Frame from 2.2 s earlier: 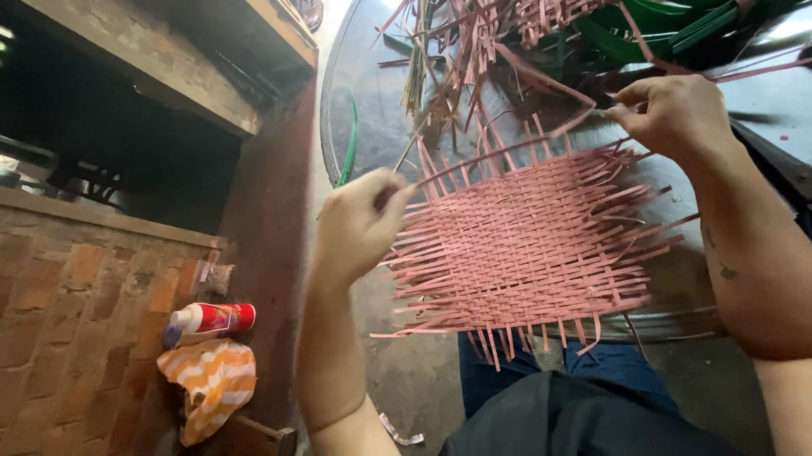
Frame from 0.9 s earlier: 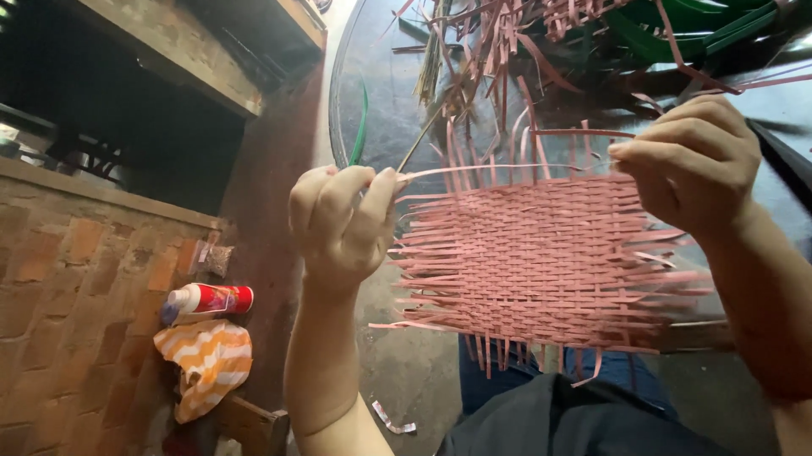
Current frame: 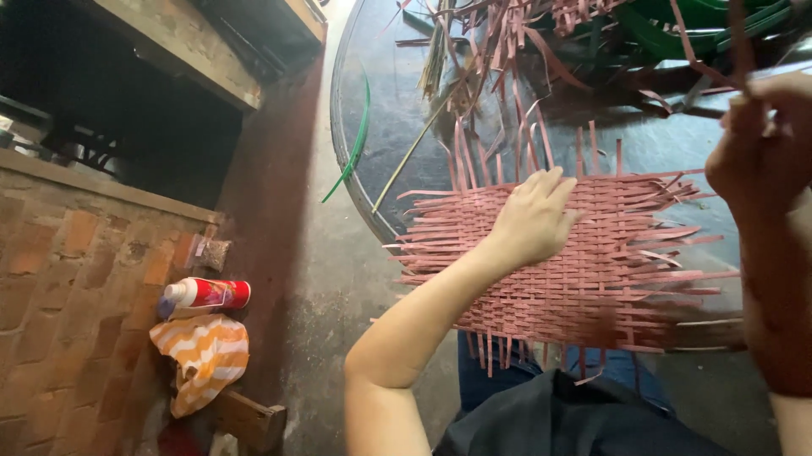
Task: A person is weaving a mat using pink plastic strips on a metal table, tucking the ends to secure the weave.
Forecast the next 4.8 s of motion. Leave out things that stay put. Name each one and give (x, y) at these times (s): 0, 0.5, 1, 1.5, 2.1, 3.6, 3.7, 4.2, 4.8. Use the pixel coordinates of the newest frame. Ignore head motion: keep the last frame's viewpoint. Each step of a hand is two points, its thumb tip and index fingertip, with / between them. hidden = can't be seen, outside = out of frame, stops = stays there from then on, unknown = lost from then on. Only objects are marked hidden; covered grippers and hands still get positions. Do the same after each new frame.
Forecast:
long pink plastic strip: (743, 76) (584, 139) (594, 139) (596, 147) (600, 138) (587, 163) (588, 162) (593, 171) (589, 171)
left hand: (582, 212)/(573, 180) (570, 226)/(564, 186) (567, 160)/(573, 155) (578, 150)/(572, 120) (576, 141)/(574, 137) (531, 151)/(540, 150) (535, 154)/(542, 148) (553, 168)/(550, 167) (554, 173)/(535, 178)
right hand: (744, 101)/(740, 107) (594, 152)/(592, 146) (614, 152)/(605, 152) (608, 156)/(603, 153) (607, 147)/(605, 143) (611, 161)/(599, 165) (611, 160)/(601, 164) (621, 170)/(614, 168) (622, 176)/(623, 169)

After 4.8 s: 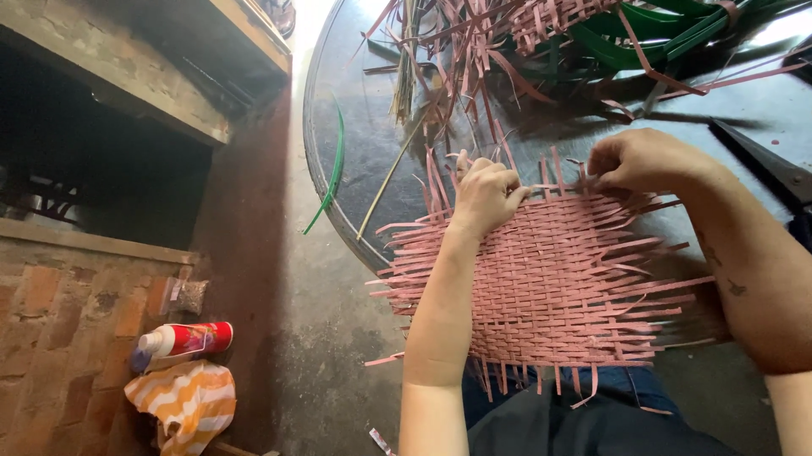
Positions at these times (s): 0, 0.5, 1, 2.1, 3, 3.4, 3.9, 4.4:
left hand: (531, 192)/(513, 198) (527, 192)/(525, 194) (518, 199)/(523, 189) (509, 120)/(492, 119) (547, 143)/(552, 138) (514, 166)/(522, 168) (516, 168)/(514, 168) (526, 169)/(519, 163)
right hand: (596, 189)/(596, 182) (606, 150)/(606, 139) (529, 191)/(535, 192) (548, 194)/(536, 191) (542, 185)/(541, 183) stops

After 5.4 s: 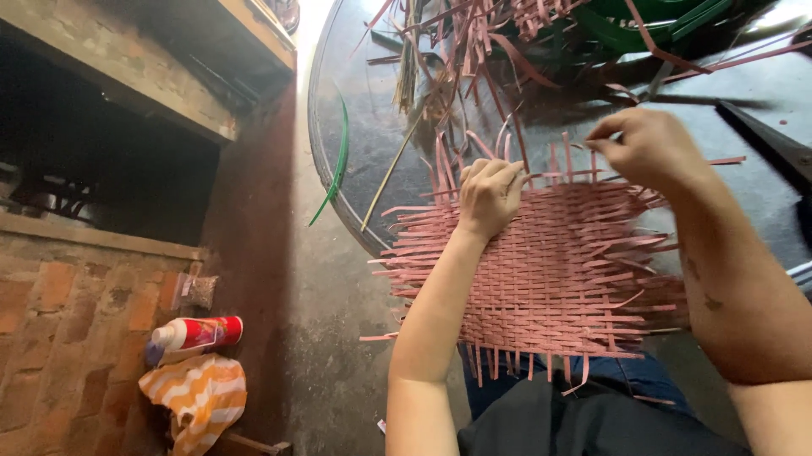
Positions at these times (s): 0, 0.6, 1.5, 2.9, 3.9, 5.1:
left hand: (524, 177)/(522, 169) (514, 183)/(515, 175) (522, 192)/(524, 193) (522, 193)/(524, 190) (505, 195)/(508, 177) (477, 194)/(467, 197)
right hand: (589, 143)/(586, 143) (607, 178)/(612, 181) (614, 176)/(606, 183) (618, 169)/(623, 172) (538, 176)/(526, 173) (525, 185)/(519, 183)

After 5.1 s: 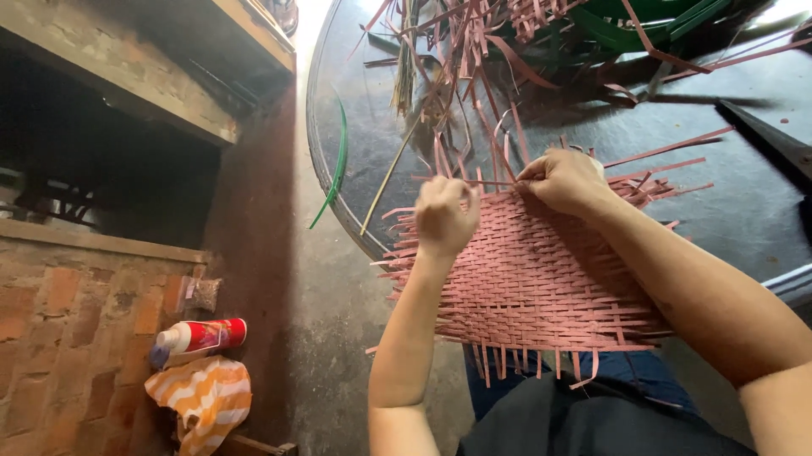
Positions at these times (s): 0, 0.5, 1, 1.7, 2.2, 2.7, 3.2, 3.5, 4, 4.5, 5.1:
left hand: (477, 194)/(467, 197) (512, 167)/(510, 166) (517, 158)/(510, 172) (503, 175)/(496, 177) (496, 178)/(496, 182) (498, 181)/(499, 175) (495, 187)/(499, 182) (509, 204)/(504, 186) (510, 199)/(503, 189) (491, 189)/(496, 182) (486, 192)/(487, 175)
right hand: (523, 184)/(518, 183) (527, 184)/(522, 177) (525, 184)/(520, 178) (523, 180)/(519, 179) (523, 182)/(521, 178) (524, 186)/(521, 181) (522, 182)/(520, 178) (522, 183)/(520, 180) (559, 171)/(558, 163) (537, 200)/(534, 180) (543, 202)/(541, 185)

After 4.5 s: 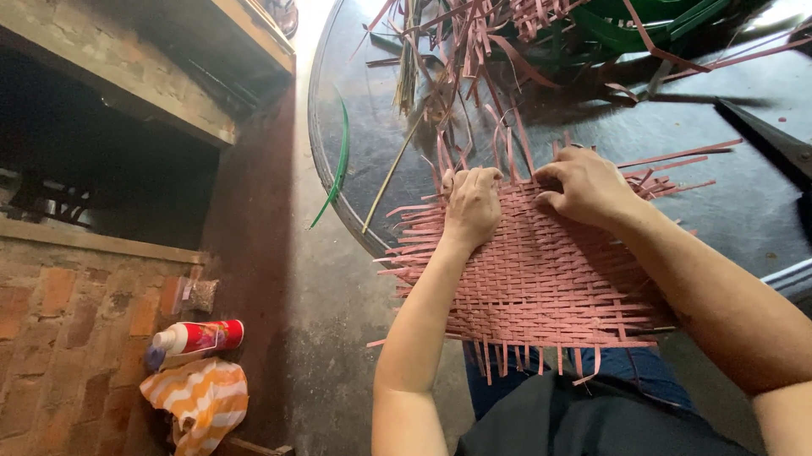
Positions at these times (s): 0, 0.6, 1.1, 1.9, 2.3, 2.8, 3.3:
left hand: (493, 186)/(498, 179) (487, 190)/(489, 173) (470, 181)/(470, 155) (455, 174)/(449, 169) (479, 185)/(484, 192) (480, 185)/(485, 181) (489, 190)/(492, 185)
right hand: (539, 198)/(535, 177) (545, 199)/(543, 183) (508, 212)/(501, 211) (499, 185)/(497, 183) stops

